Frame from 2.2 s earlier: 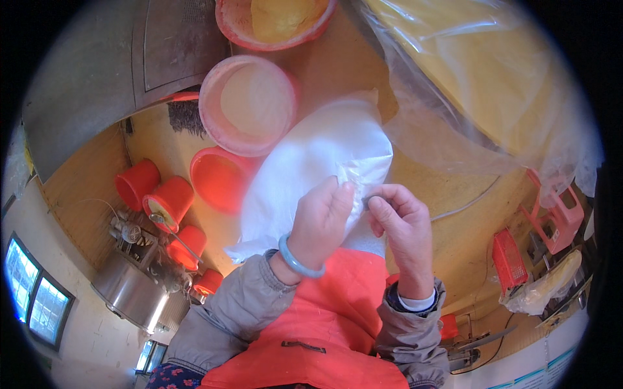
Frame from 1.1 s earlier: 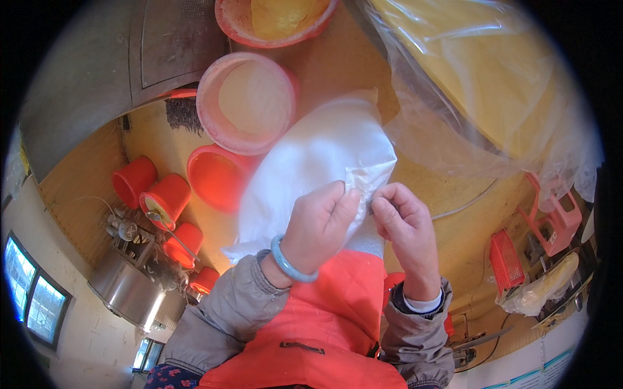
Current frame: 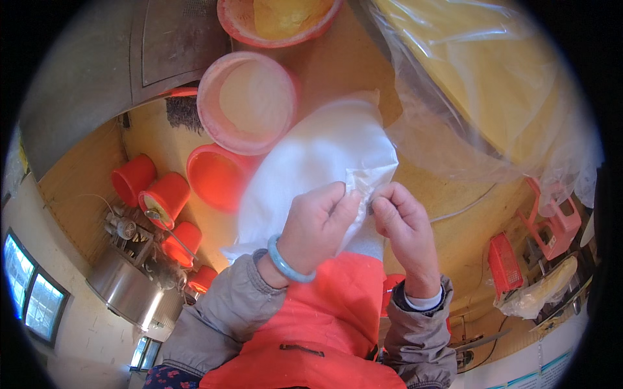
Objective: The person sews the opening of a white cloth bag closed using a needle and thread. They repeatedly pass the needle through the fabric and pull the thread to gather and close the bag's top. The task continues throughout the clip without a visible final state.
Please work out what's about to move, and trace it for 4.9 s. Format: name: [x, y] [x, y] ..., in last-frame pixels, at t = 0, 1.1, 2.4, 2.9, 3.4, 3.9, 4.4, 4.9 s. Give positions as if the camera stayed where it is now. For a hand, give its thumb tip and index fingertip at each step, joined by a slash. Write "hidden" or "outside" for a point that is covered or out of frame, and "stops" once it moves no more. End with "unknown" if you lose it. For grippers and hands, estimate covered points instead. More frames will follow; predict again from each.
small dark metal tool: [371, 206] hidden [366, 209] [413, 220] [404, 237] [397, 226] [389, 215] [386, 210]
left hand: [355, 197]/[344, 212] [351, 192]/[356, 200] [352, 199]/[352, 219] [356, 210]/[351, 229] [362, 223]/[354, 228] [359, 215]/[366, 225] [356, 213]/[368, 220] [355, 215]/[369, 215]
right hand: [376, 203]/[371, 209] [368, 200]/[367, 210] [368, 201]/[366, 208] [418, 201]/[411, 217] [380, 222]/[382, 216] [383, 217]/[381, 218] [399, 205]/[390, 201] [393, 200]/[385, 198]

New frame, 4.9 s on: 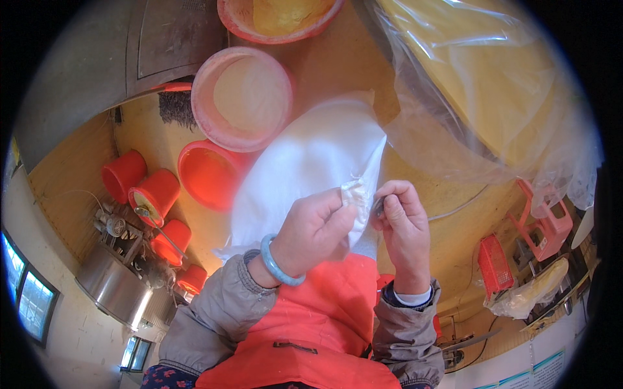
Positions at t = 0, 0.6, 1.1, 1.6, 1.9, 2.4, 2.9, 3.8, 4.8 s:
white woven sack: [309, 173] [307, 173] [305, 170] [307, 167] [307, 167] [314, 169] [319, 173] [326, 171] [325, 167]
small dark metal tool: [380, 206] [372, 205] [371, 204] [391, 215] [405, 229] [404, 229] [407, 235] [406, 232] [395, 203]
left hand: [349, 210]/[363, 211] [346, 207]/[360, 209] [352, 214]/[356, 221] [350, 204]/[355, 217] [358, 215]/[361, 221] [354, 217]/[362, 218] [350, 227]/[362, 214] [389, 204]/[375, 209] [368, 192]/[375, 207]
right hand: [387, 196]/[378, 193] [376, 199]/[372, 195] [388, 197]/[387, 196] [400, 201]/[395, 205] [380, 219]/[377, 213] [384, 216]/[386, 217] [387, 220]/[393, 217] [392, 216]/[398, 211] [391, 207]/[392, 196]

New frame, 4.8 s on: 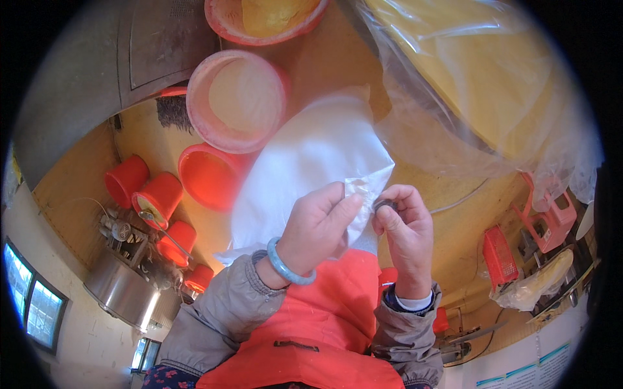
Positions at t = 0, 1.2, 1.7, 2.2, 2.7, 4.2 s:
white woven sack: [311, 172] [308, 172] [306, 178] [301, 185] stops
small dark metal tool: [385, 204] [427, 189] [396, 237] [400, 246] hidden [386, 237]
left hand: [355, 195]/[363, 210] [354, 205]/[347, 225] [352, 214]/[354, 227] [348, 230]/[353, 221] [347, 223]/[353, 218] [358, 226]/[361, 223]
right hand: [380, 208]/[382, 197] [441, 190]/[432, 186] [402, 224]/[396, 233] [370, 231]/[389, 222] [403, 215]/[394, 224] [384, 237]/[390, 227]

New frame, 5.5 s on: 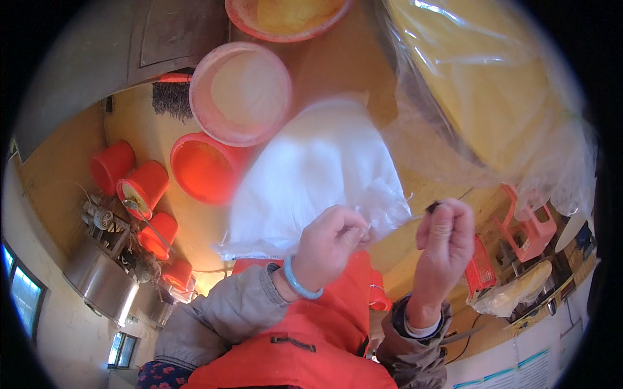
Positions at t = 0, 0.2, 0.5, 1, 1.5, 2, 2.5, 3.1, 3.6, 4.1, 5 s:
white woven sack: [317, 183] [317, 183] [318, 183] [323, 184] [323, 186] [326, 188] [322, 187] [321, 185] [326, 184] [332, 183] [363, 238]
small dark metal tool: [432, 207] [404, 220] [391, 215] [400, 213] [398, 215] [404, 235] [384, 233] [378, 228] [413, 236] [400, 220] hidden
left hand: [359, 231]/[361, 228] [357, 226]/[357, 222] [354, 207]/[360, 209] [355, 230]/[361, 234] [361, 232]/[359, 229] [363, 223]/[362, 222] [361, 227]/[362, 230] [366, 244]/[370, 239] [365, 240]/[365, 236] [366, 235]/[358, 236] [359, 207]/[350, 203]
right hand: [442, 208]/[437, 210] [408, 216]/[409, 216] [396, 211]/[394, 219] [406, 208]/[399, 218] [406, 209]/[399, 219] [406, 230]/[408, 235] [386, 233]/[389, 231] [379, 228]/[385, 228] [424, 224]/[419, 227] [406, 211]/[398, 219] [391, 204]/[373, 202]

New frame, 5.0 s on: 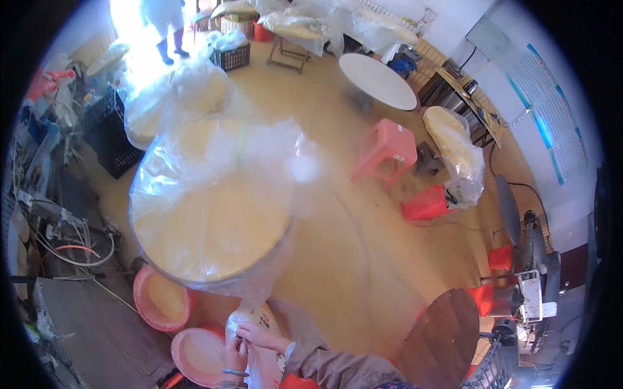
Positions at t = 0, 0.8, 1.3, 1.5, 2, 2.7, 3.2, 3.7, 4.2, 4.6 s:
white woven sack: [261, 346] [257, 352] [258, 355] [258, 354] [260, 349] [255, 347] [225, 349] [223, 351] [218, 347] [216, 346]
small dark metal tool: hidden hidden hidden hidden [273, 339] [266, 334] [241, 341] stops
left hand: [245, 341]/[243, 343] [242, 342]/[240, 340] [238, 338]/[240, 335] [235, 339]/[238, 337] [228, 337]/[231, 336] [231, 338]/[236, 336] [230, 343]/[235, 339] [232, 343]/[238, 346] stops
right hand: [235, 330]/[237, 335] [235, 326]/[236, 330] [239, 322]/[237, 328] [253, 330]/[255, 337] [274, 340]/[269, 340] [267, 335]/[264, 336] [242, 339]/[242, 341] [241, 338]/[241, 340] stops

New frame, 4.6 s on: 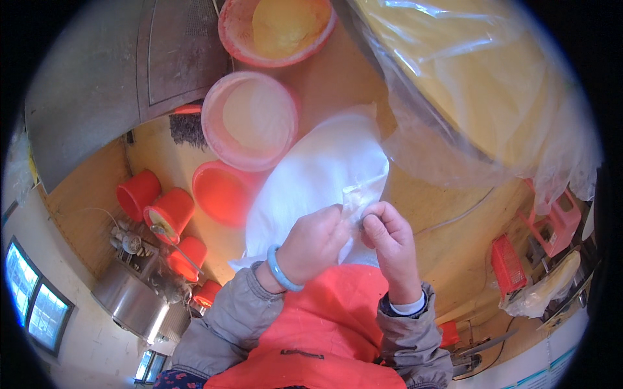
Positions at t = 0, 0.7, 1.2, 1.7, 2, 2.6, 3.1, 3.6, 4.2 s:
white woven sack: [315, 186] [319, 184] [320, 187] [322, 189] [323, 190] [323, 196] stops
small dark metal tool: [362, 224] [367, 222] [367, 224] [365, 222] [362, 228] [362, 230] [363, 234] [369, 234] [376, 234]
left hand: [347, 224]/[344, 225] [350, 219]/[348, 222] [350, 220]/[351, 225] [349, 216]/[352, 219] [351, 217]/[346, 226] [352, 220]/[347, 229] [357, 225]/[347, 237] [357, 223]/[352, 237] [360, 224]/[353, 237]
right hand: [364, 219]/[360, 221] [369, 221]/[366, 222] [371, 222]/[366, 224] [369, 222]/[365, 225] [367, 226]/[364, 227] [367, 229]/[365, 228] [366, 242]/[371, 229] [413, 228]/[413, 225] [382, 224]/[376, 229]

